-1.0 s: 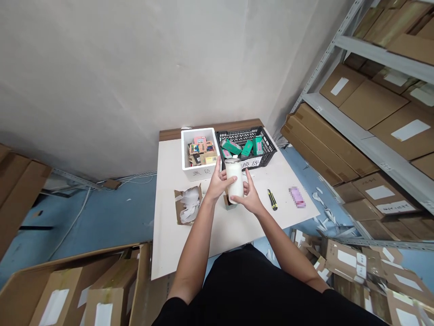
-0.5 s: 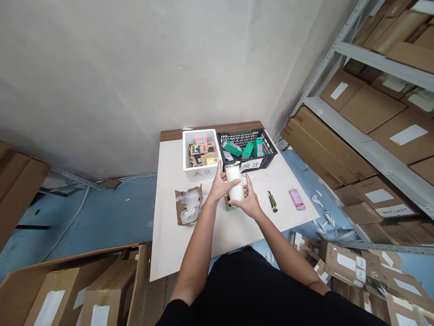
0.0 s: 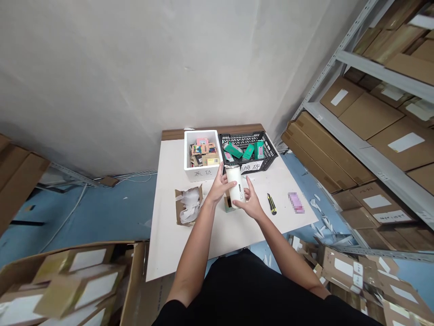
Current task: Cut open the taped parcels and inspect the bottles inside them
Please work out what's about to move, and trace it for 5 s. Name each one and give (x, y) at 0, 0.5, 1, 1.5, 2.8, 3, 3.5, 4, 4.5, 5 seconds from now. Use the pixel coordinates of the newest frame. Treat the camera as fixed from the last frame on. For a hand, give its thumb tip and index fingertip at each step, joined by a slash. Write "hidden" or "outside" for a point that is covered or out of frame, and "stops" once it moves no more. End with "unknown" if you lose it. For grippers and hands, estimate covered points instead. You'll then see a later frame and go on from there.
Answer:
white bottle: (235, 185) (233, 191) (230, 191) (229, 200) hidden hidden hidden hidden hidden hidden
small green product box with white top: (229, 203) (229, 203) (232, 204) (229, 201) (228, 202) (228, 201) (245, 172) (259, 143) hidden hidden
left hand: (238, 181)/(221, 161) (237, 184)/(228, 170) (232, 192)/(225, 182) (229, 201)/(226, 194) (227, 208)/(227, 200) (227, 209)/(228, 200) (238, 180)/(237, 173) (241, 140)/(235, 129) (223, 162)/(216, 152) (186, 215)/(186, 204)
right hand: (233, 201)/(248, 177) (235, 206)/(243, 186) (236, 198)/(236, 204) (234, 199)/(234, 205) (234, 205)/(232, 203) (233, 207)/(233, 202) (244, 177)/(243, 172) (253, 138)/(253, 131) (235, 163)/(232, 154) (204, 201)/(202, 195)

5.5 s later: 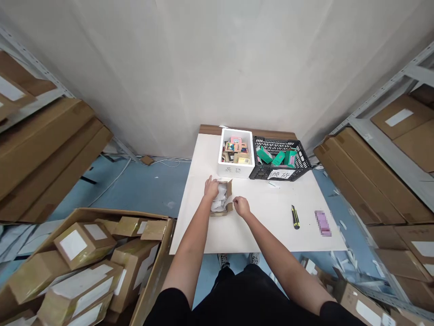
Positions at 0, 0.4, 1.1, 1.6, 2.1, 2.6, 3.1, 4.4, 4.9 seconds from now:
open cardboard box with plastic padding: (220, 197) (219, 198) (221, 198) (237, 202) (295, 226) outside hidden hidden hidden
left hand: (217, 189)/(222, 185) (211, 205)/(218, 200) (212, 219)/(215, 210) (229, 210)/(234, 208) (284, 225)/(287, 227) outside outside (235, 218)/(236, 203) outside
right hand: (237, 203)/(232, 202) (228, 206)/(224, 202) (230, 219)/(227, 212) (248, 210)/(243, 209) (301, 231)/(296, 227) outside outside (249, 210)/(246, 196) (176, 226)/(164, 214)

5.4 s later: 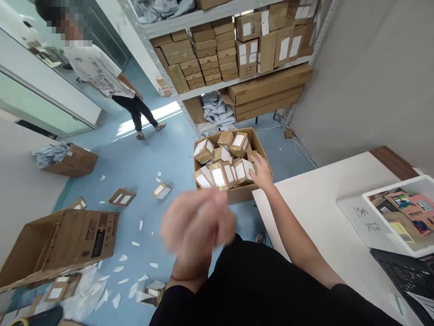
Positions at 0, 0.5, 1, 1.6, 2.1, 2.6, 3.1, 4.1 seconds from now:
taped cardboard parcel with white label: hidden (220, 175) (221, 175) (264, 186) (320, 260) (319, 255) (322, 254) (323, 253)
right hand: (251, 169)/(251, 156) (232, 172)/(233, 160) (224, 176)/(228, 164) (266, 192)/(273, 181) (326, 266)/(334, 258) (324, 261)/(333, 253) (354, 291)/(370, 285) outside

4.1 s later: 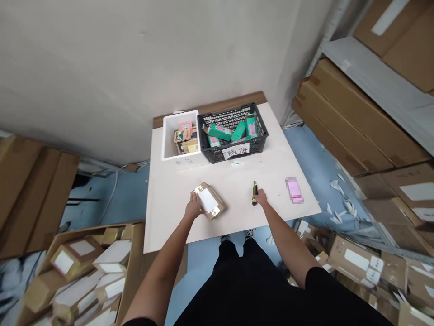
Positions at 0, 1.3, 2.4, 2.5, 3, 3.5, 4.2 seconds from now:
yellow and black utility knife: (255, 192) (221, 211) (240, 209) (240, 209) (238, 205) (239, 213) (230, 201)
left hand: (207, 212)/(199, 193) (214, 209)/(203, 192) (222, 209)/(221, 193) (224, 206)/(220, 192) (226, 206)/(221, 192) (218, 200)/(216, 191) (207, 212)/(213, 196)
right hand: (254, 195)/(256, 192) (225, 219)/(220, 208) (236, 201)/(239, 206) (235, 199)/(238, 204) (231, 197)/(235, 203) (233, 204)/(236, 209) (222, 199)/(230, 199)

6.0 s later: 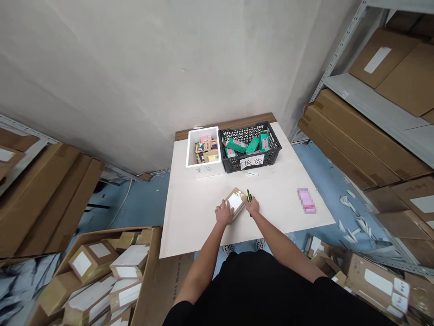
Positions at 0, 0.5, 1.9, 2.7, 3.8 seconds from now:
taped cardboard parcel with white label: (234, 204) (219, 203) (210, 209) (211, 207) (226, 206)
yellow and black utility knife: (250, 200) (239, 206) (204, 196) (219, 223) (248, 213)
left hand: (233, 209)/(229, 201) (211, 210)/(209, 208) (208, 216)/(207, 199) (208, 217)/(205, 198) (231, 214)/(230, 202)
right hand: (243, 200)/(247, 201) (234, 198)/(237, 201) (202, 200)/(203, 195) (221, 230)/(218, 220) (245, 204)/(247, 214)

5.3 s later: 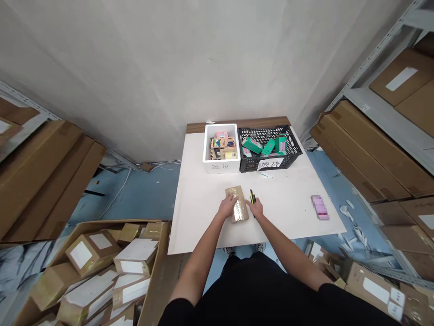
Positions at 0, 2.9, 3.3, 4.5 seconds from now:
taped cardboard parcel with white label: (237, 204) (246, 211) (245, 211) (242, 210)
yellow and black utility knife: (253, 200) (259, 201) (260, 203) (274, 206)
left hand: (231, 208)/(236, 200) (240, 208)/(237, 210) (237, 207)/(236, 210) (232, 211)/(233, 203)
right hand: (244, 203)/(249, 203) (246, 203)/(257, 201) (252, 200)/(258, 202) (255, 211)/(260, 197)

